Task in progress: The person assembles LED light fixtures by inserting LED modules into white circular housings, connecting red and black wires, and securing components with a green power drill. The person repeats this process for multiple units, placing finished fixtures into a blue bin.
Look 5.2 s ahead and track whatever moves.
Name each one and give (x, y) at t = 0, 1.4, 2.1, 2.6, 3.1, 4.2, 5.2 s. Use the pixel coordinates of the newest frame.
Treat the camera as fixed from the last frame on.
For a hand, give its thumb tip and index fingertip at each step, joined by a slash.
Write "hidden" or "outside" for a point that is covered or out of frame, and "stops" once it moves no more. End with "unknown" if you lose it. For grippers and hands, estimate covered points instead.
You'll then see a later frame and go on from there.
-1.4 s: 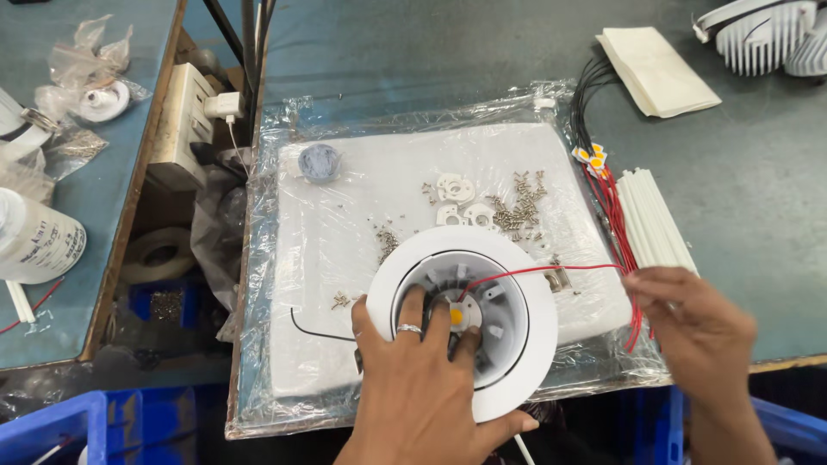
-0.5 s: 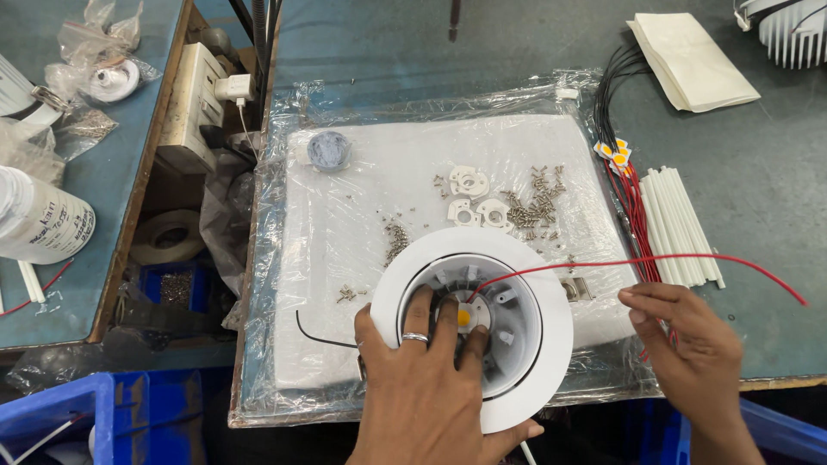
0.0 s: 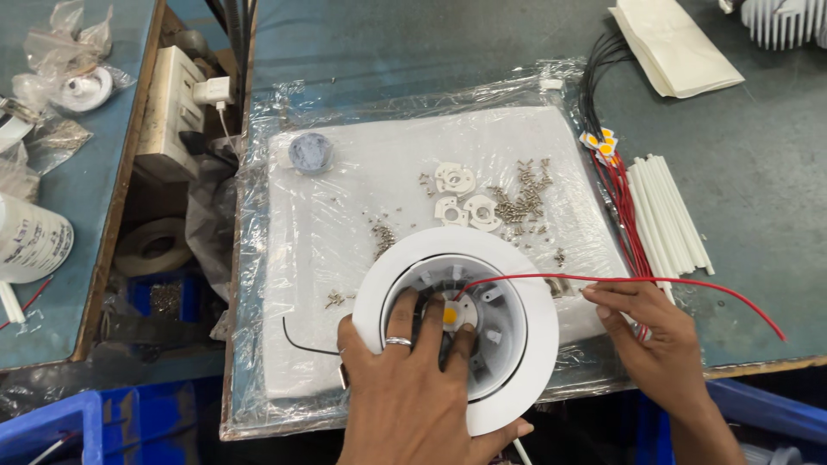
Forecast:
white circular light housing: (455, 329) (405, 327) (405, 324) (406, 323) (411, 323) (454, 309) (465, 293)
left hand: (521, 432)/(456, 332) (467, 413)/(432, 331) (472, 412)/(435, 325) (475, 412)/(437, 324) (479, 413)/(439, 325) (517, 412)/(448, 320) (518, 400)/(447, 341)
right hand: (601, 309)/(590, 290) (555, 261)/(554, 254) (538, 273)/(543, 255) (555, 273)/(544, 256) (562, 268)/(558, 262) (602, 395)/(603, 378) (472, 294)/(470, 286)

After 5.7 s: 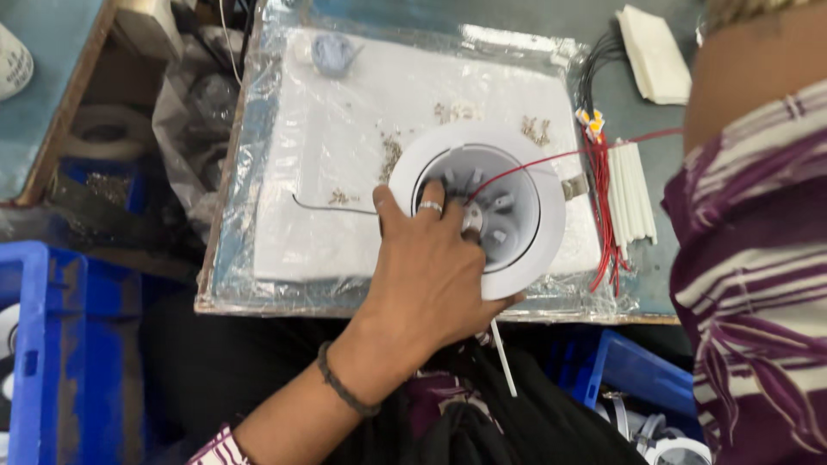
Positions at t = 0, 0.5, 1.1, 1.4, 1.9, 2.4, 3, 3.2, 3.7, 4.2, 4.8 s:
green power drill: hidden hidden (722, 85) (716, 83) (704, 99) (667, 62) (681, 96) (669, 128) (669, 138) (710, 47) (752, 102)
left hand: (515, 300)/(461, 263) (516, 297)/(464, 261) (514, 307)/(456, 266) (515, 305)/(454, 259) (513, 303)/(459, 251) (519, 302)/(471, 248) (401, 153)/(399, 121) (424, 152)/(417, 130) (385, 164)/(377, 160) (342, 119)/(330, 132) (444, 250)/(422, 237)

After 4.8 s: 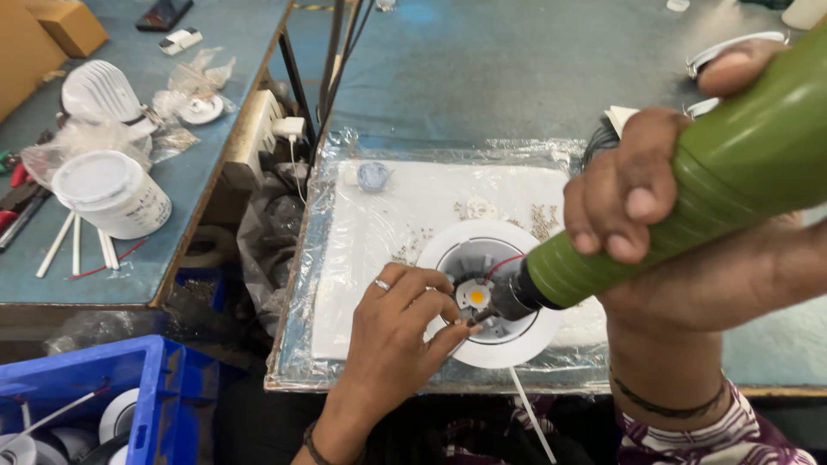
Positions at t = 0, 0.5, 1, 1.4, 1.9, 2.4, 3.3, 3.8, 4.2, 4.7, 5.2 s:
white circular light housing: (488, 293) (488, 293) (498, 297) (494, 299) (497, 294) (499, 298) (509, 301) (514, 292) (509, 308) (508, 306) (504, 295)
green power drill: (698, 187) (690, 173) (646, 149) (610, 154) (584, 193) (590, 158) (662, 264) (603, 153) (578, 67) stops
left hand: (470, 328)/(449, 317) (478, 326)/(458, 317) (459, 300)/(463, 305) (447, 307)/(448, 305) (469, 269)/(478, 230) (457, 268)/(452, 226) (467, 269)/(465, 233) (467, 272)/(459, 233) (459, 285)/(452, 249) (458, 286)/(449, 255) (457, 281)/(446, 254)
right hand: outside/(708, 131) outside/(659, 150) (691, 206)/(571, 152) (621, 222)/(539, 172) (637, 247)/(529, 173) (600, 234)/(498, 188) (643, 325)/(540, 238) (688, 165)/(628, 176) (563, 398)/(568, 380) (553, 380)/(559, 370) (485, 408)/(483, 391)

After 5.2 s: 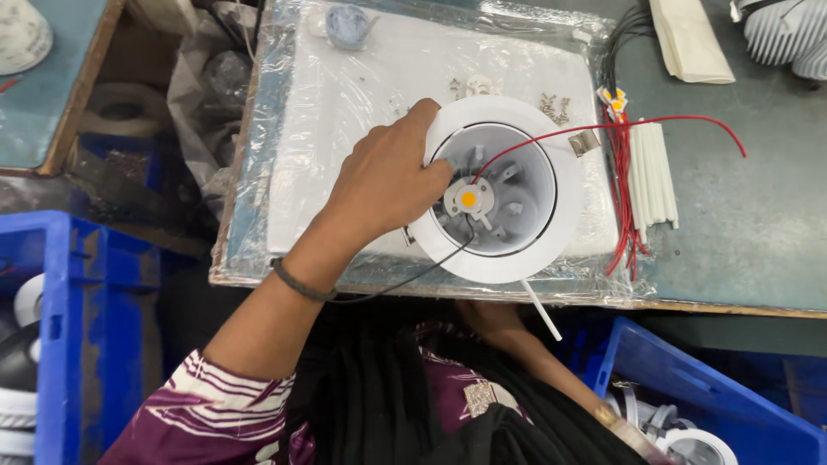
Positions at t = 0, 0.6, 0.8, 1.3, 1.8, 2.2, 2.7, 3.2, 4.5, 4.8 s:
white circular light housing: (490, 189) (478, 190) stops
left hand: (439, 168)/(428, 136) (426, 167)/(415, 114) (422, 170)/(412, 119) (420, 172)/(410, 119) (424, 168)/(422, 126) (422, 166)/(421, 130) (421, 167)/(421, 131) (422, 165)/(420, 128) (419, 168)/(421, 133) (421, 168)/(423, 134)
right hand: (447, 303)/(446, 287) (393, 290)/(397, 267) (397, 300)/(401, 276) (472, 326)/(476, 312) (438, 312)/(442, 294) (425, 291)/(435, 268) (399, 292)/(407, 279) (401, 296)/(411, 294) (400, 300)/(407, 280) (450, 313)/(456, 292)

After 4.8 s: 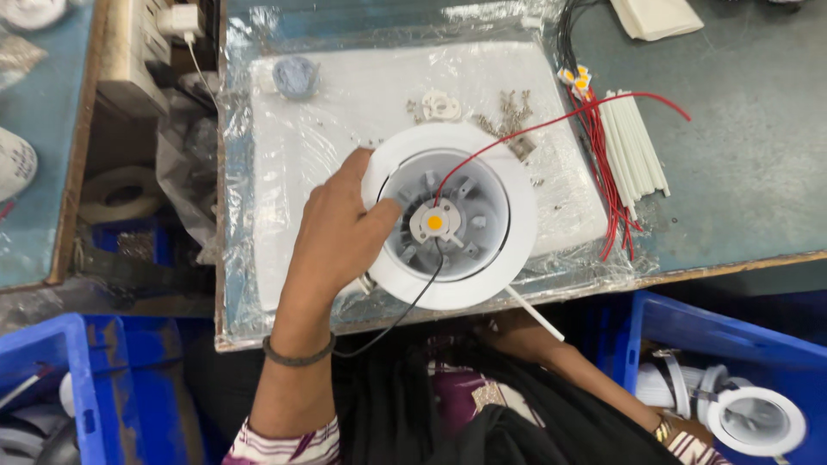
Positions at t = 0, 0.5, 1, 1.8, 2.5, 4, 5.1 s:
white circular light housing: (447, 214) (454, 211) (461, 223) (479, 239) (480, 231) (474, 235) (464, 228)
red LED wire: (556, 120) (556, 120) (556, 120) (547, 171) (542, 202) (433, 195) (448, 192)
black LED wire: (410, 307) (410, 307) (410, 307) (480, 258) (531, 223) (428, 215) (434, 200)
left hand: (387, 202)/(385, 168) (393, 201)/(387, 166) (416, 189)/(403, 163) (431, 211)/(416, 174) (430, 203)/(415, 165) (410, 189)/(411, 160) (458, 260)/(424, 275)
right hand: (463, 323)/(467, 301) (450, 285)/(444, 265) (565, 281)/(542, 267) (507, 242)/(500, 223) (646, 209)/(619, 194) (464, 225)/(459, 214) (475, 224)/(468, 218)

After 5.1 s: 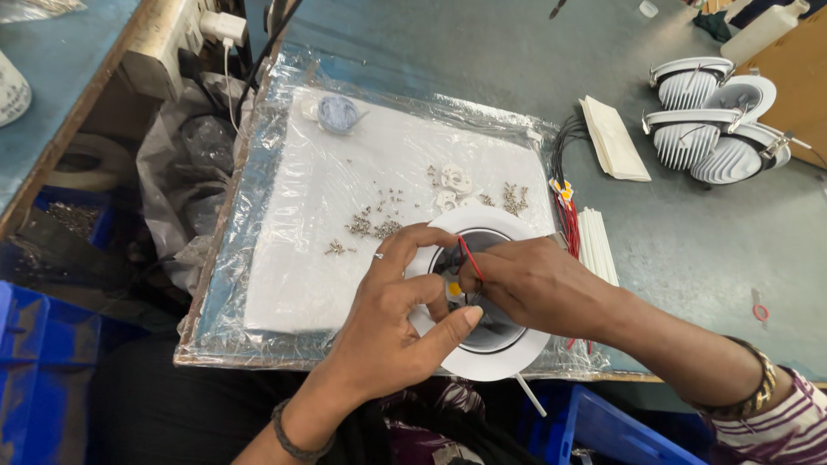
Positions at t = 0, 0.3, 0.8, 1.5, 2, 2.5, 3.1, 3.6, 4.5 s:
left hand: (470, 321)/(432, 328) (468, 321)/(432, 328) (465, 315)/(437, 319) (462, 308)/(439, 314) (459, 303)/(447, 284) (466, 300)/(461, 267) (463, 303)/(454, 288) (441, 283)/(437, 277) (443, 275)/(445, 282)
right hand: (477, 291)/(474, 284) (476, 296)/(473, 285) (481, 296)/(472, 288) (478, 295)/(473, 288) (479, 296)/(469, 286) (482, 298)/(478, 283) (464, 297)/(468, 285) (463, 297)/(455, 279) (469, 303)/(474, 284)

